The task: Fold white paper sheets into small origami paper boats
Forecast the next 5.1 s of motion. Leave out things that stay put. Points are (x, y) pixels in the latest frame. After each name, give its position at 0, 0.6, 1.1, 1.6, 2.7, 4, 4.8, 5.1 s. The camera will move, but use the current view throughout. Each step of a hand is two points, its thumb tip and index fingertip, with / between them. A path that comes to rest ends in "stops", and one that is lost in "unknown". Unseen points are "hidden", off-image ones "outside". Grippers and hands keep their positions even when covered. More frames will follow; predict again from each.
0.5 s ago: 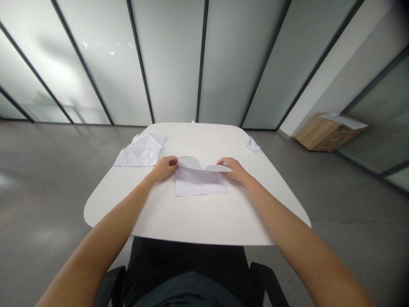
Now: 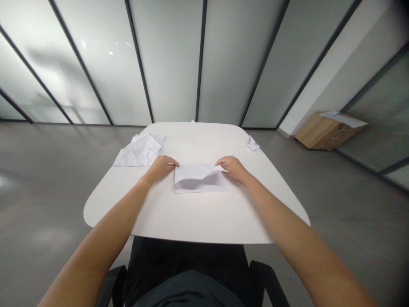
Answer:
white paper sheet: (201, 177) (197, 171) (199, 170) (196, 172) (195, 170) (193, 170) (196, 169) (199, 170)
left hand: (173, 166)/(178, 166) (177, 166)/(180, 165) (183, 171)/(191, 167) (195, 174)/(195, 164) (190, 173)/(185, 156) (183, 169)/(181, 150) stops
right hand: (220, 165)/(215, 167) (215, 165)/(214, 165) (212, 167)/(208, 161) (196, 176)/(193, 163) unknown

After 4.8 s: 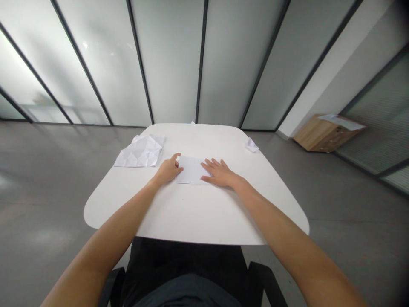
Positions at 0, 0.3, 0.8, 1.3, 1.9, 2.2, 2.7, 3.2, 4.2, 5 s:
left hand: (181, 169)/(181, 155) (181, 169)/(179, 153) (181, 170)/(179, 153) (182, 171)/(187, 162) (192, 173)/(193, 171) (191, 171)/(195, 167) (191, 173)/(196, 168) (190, 172)/(195, 169) (189, 171)/(191, 171) (193, 172)/(197, 165)
right hand: (202, 178)/(201, 164) (212, 178)/(211, 162) (210, 177)/(205, 160) (199, 173)/(198, 164) (200, 173)/(199, 164) (203, 171)/(197, 162) (203, 172)/(196, 164) (203, 172)/(196, 163) (202, 173)/(195, 164) (206, 170)/(207, 159)

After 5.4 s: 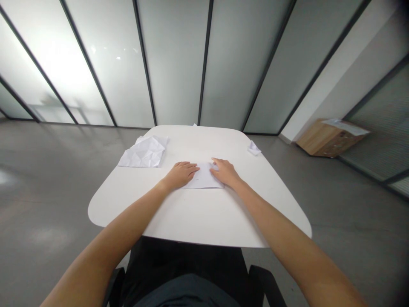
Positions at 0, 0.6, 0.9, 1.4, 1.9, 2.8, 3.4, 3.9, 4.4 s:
right hand: (212, 169)/(212, 159) (211, 169)/(214, 164) (211, 169)/(213, 165) (213, 169)/(214, 155) (212, 170)/(212, 171) (211, 174)/(206, 170) (212, 175)/(200, 165) (209, 177)/(198, 169) (202, 181)/(198, 170)

